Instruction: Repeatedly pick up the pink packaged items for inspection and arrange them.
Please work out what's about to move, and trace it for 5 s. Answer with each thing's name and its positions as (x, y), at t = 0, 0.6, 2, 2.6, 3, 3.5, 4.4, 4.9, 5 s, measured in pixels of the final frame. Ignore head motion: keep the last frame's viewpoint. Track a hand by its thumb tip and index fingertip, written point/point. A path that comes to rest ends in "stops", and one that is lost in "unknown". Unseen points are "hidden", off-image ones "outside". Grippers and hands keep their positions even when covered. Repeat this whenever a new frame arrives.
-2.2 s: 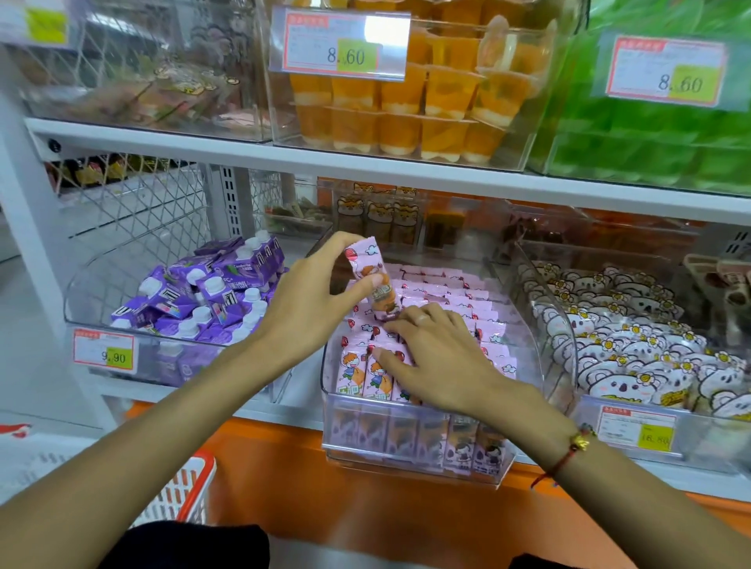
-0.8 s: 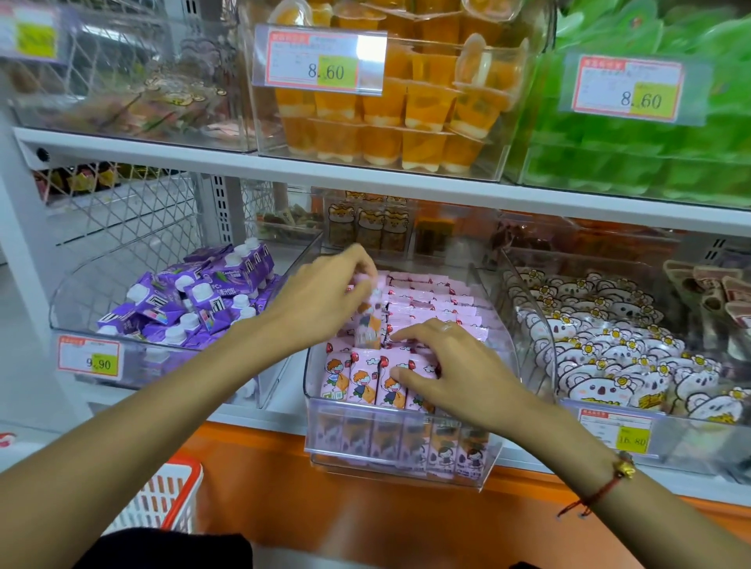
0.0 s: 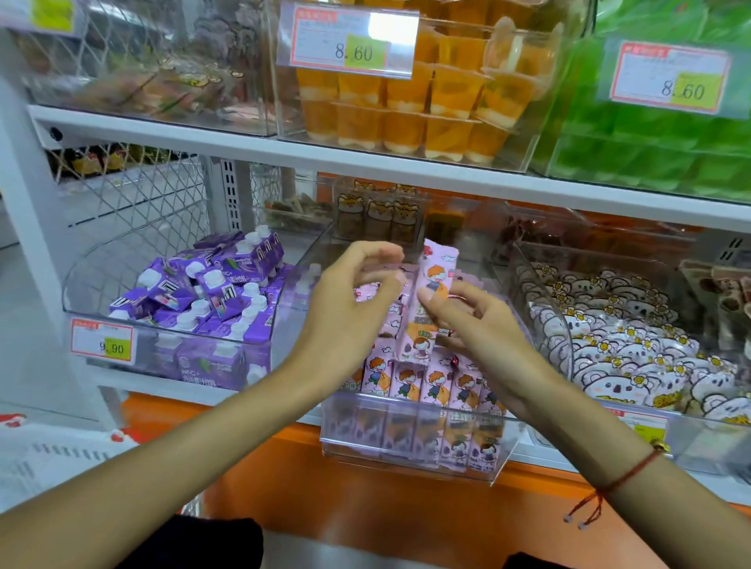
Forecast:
pink cartoon snack packet: (427, 302) (427, 294) (425, 279) (418, 295) (405, 281) (402, 272) (377, 297) (385, 322) (386, 326)
left hand: (401, 278)/(409, 251) (422, 303)/(417, 282) (413, 295)/(418, 257) (408, 277)/(406, 276) (407, 260)/(402, 259) (396, 251)/(399, 245) (382, 290)/(383, 264) (398, 323)/(400, 295) (402, 319)/(409, 295)
right hand: (418, 293)/(413, 291) (442, 276)/(423, 270) (429, 295)/(438, 241) (426, 285)/(414, 279) (407, 322)/(410, 259) (408, 311)/(416, 274) (382, 368)/(387, 344) (391, 364)/(401, 328) (397, 366)/(407, 324)

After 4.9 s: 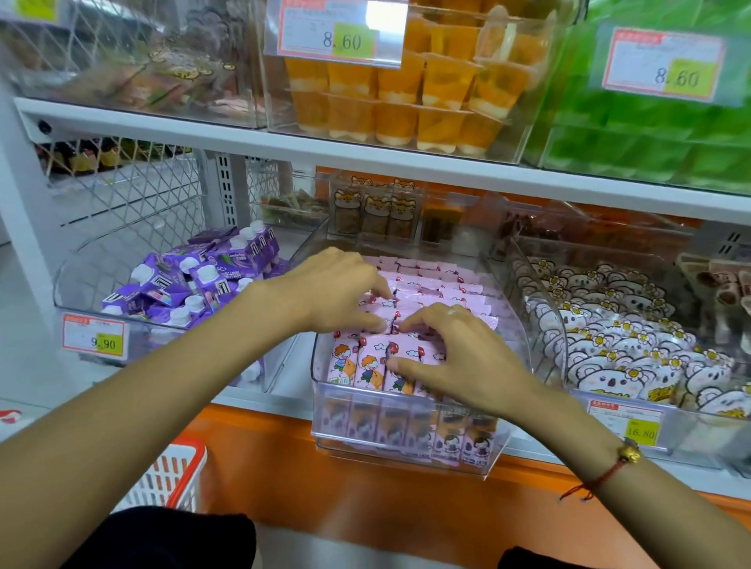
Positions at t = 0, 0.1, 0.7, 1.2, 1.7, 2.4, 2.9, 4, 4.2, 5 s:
pink cartoon snack packet: (370, 373) (370, 373) (371, 374) (382, 286) (407, 302) (412, 296) (414, 283) (408, 279) (409, 291) (384, 269)
left hand: (392, 318)/(394, 289) (396, 313)/(403, 290) (386, 369)/(394, 333) (382, 253)/(379, 221) (382, 298)/(388, 258) (408, 312)/(408, 280) (412, 298)/(405, 259) (390, 264)/(372, 247) (393, 268)/(383, 266) (385, 263)/(387, 248)
right hand: (384, 359)/(395, 322) (390, 361)/(401, 319) (393, 361)/(402, 321) (384, 349)/(400, 275) (395, 308)/(409, 289) (424, 280)/(421, 269) (425, 271)/(427, 254) (419, 277)/(411, 268) (415, 276)/(406, 276) (392, 307)/(399, 258)

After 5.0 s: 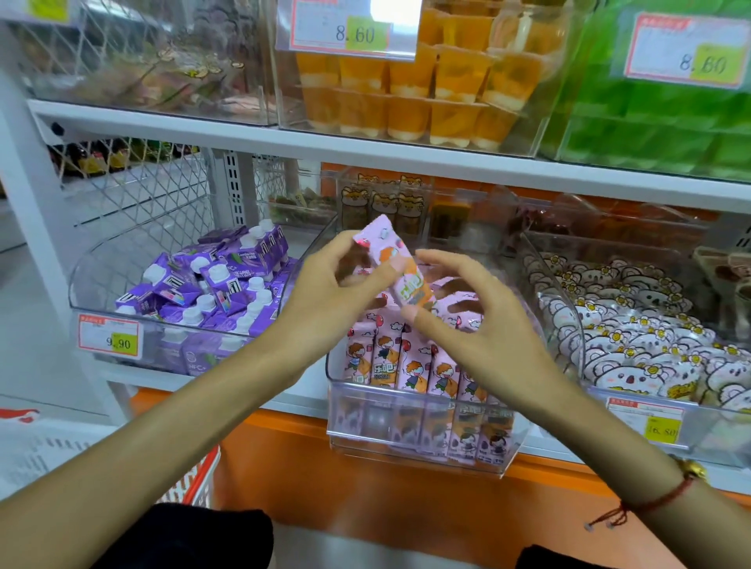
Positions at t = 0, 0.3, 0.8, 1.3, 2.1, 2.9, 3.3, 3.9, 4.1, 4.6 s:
pink cartoon snack packet: (397, 266) (412, 304) (387, 332) (388, 370) stops
pink cartoon snack packet: hidden hidden hidden hidden hidden (424, 243) (425, 283) (439, 299) (435, 290) (429, 280)
left hand: (399, 260)/(401, 245) (424, 298)/(428, 267) (403, 324)/(399, 296) (401, 363)/(414, 329) (347, 296)/(350, 274) (351, 286)/(348, 274) (416, 309)/(406, 260) (452, 330)/(440, 303) (446, 324)/(429, 292) (432, 308)/(414, 277)
right hand: (407, 304)/(413, 255) (411, 344)/(414, 296) (415, 359)/(409, 328) (417, 359)/(410, 328) (423, 257)/(417, 248) (433, 222)/(434, 223) (473, 261)/(465, 258) (483, 260)/(474, 263) (463, 252)/(441, 251) (431, 277)/(436, 255)

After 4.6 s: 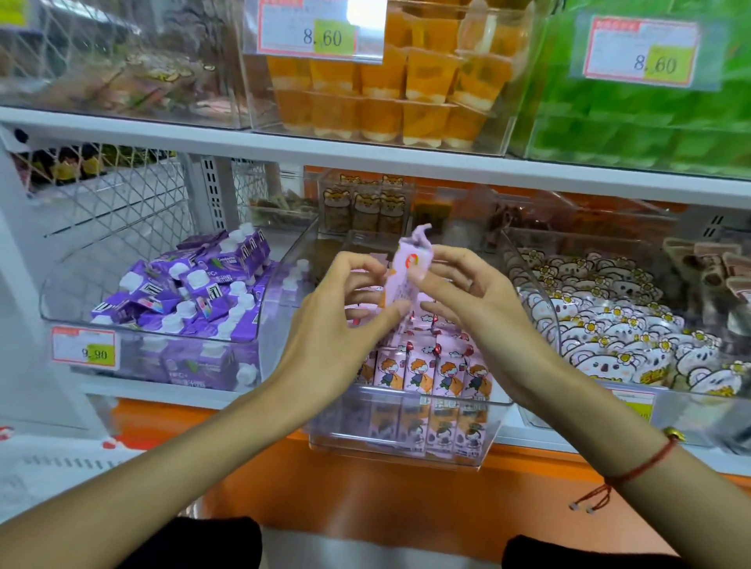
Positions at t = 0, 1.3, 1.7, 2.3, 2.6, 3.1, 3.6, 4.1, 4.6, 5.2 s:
pink cartoon snack packet: (406, 279) (383, 282) (407, 272) (397, 298) (387, 271) (382, 228) (396, 235) (398, 263) hidden hidden
left hand: (410, 307)/(392, 276) (387, 299)/(392, 237) (401, 299)/(404, 251) (383, 279)/(393, 279) (382, 264)/(377, 260) (381, 232)/(371, 206) (400, 235)/(393, 204) (392, 256)/(401, 246) (402, 264)/(399, 261) (365, 205)/(359, 208)
right hand: (408, 276)/(412, 254) (393, 302)/(391, 244) (412, 276)/(412, 228) (402, 290)/(391, 271) (405, 317)/(390, 252) (391, 351)/(382, 308) (389, 349)/(376, 305) (390, 349)/(377, 306) (391, 372)/(382, 346) (396, 366)/(398, 368)

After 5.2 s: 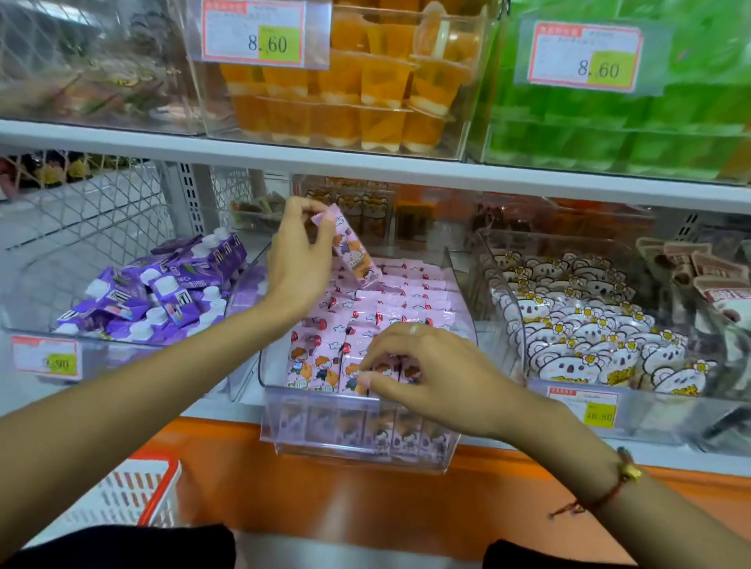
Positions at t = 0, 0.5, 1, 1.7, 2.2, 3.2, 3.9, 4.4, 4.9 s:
pink cartoon snack packet: (349, 246) (370, 318) (380, 299) (377, 294) (373, 288) (362, 290) (380, 289) (409, 248) (379, 242)
left hand: (330, 210)/(324, 212) (352, 270)/(360, 256) (404, 328)/(374, 286) (393, 314)/(371, 282) (371, 309)/(372, 270) (349, 277)/(364, 288) (380, 308)/(376, 268) (283, 297)/(297, 282) (290, 300)/(301, 282)
right hand: (355, 373)/(359, 374) (366, 308)/(363, 293) (379, 294)/(387, 295) (392, 285)/(397, 274) (376, 310)/(388, 288) (383, 289)/(364, 275) (376, 295)/(389, 237) (414, 247)/(442, 227) (381, 245)/(386, 219)

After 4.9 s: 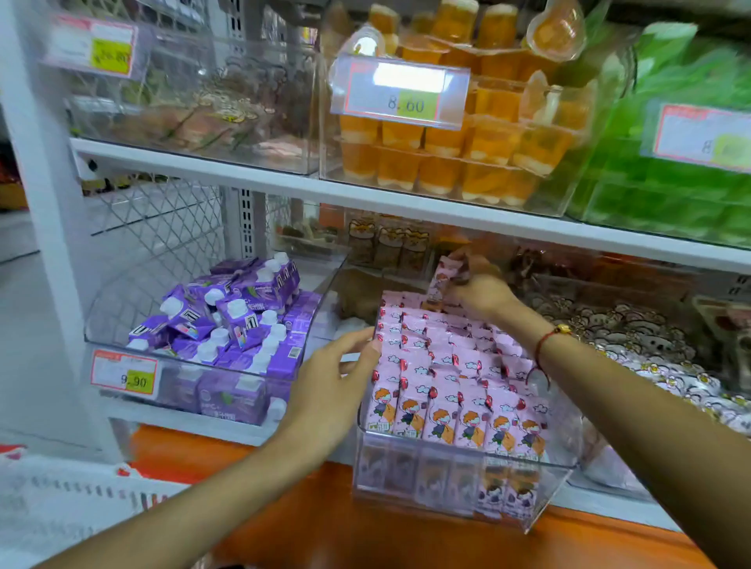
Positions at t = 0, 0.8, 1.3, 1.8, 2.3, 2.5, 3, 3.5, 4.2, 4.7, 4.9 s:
pink cartoon snack packet: hidden hidden hidden (437, 296) (409, 330) (434, 353) (466, 339) (468, 342) (466, 336) (458, 345) (467, 333)
left hand: (376, 340)/(385, 322) (375, 342)/(363, 305) (435, 305)/(437, 301) (431, 265)/(440, 270) (396, 269)/(400, 269) (420, 294)/(427, 287) (480, 383)/(462, 330) (466, 365)/(470, 340) (475, 362)/(465, 332) (446, 357)/(454, 327) (454, 354)/(467, 321)
right hand: (445, 286)/(449, 260) (442, 318)/(431, 294) (449, 394)/(434, 350) (449, 392)/(434, 348) (482, 341)/(466, 343) (448, 360)/(436, 329) (465, 347)/(457, 342) (478, 341)/(465, 325) (479, 351)/(480, 330) (469, 369)/(465, 327) (477, 360)/(485, 308)

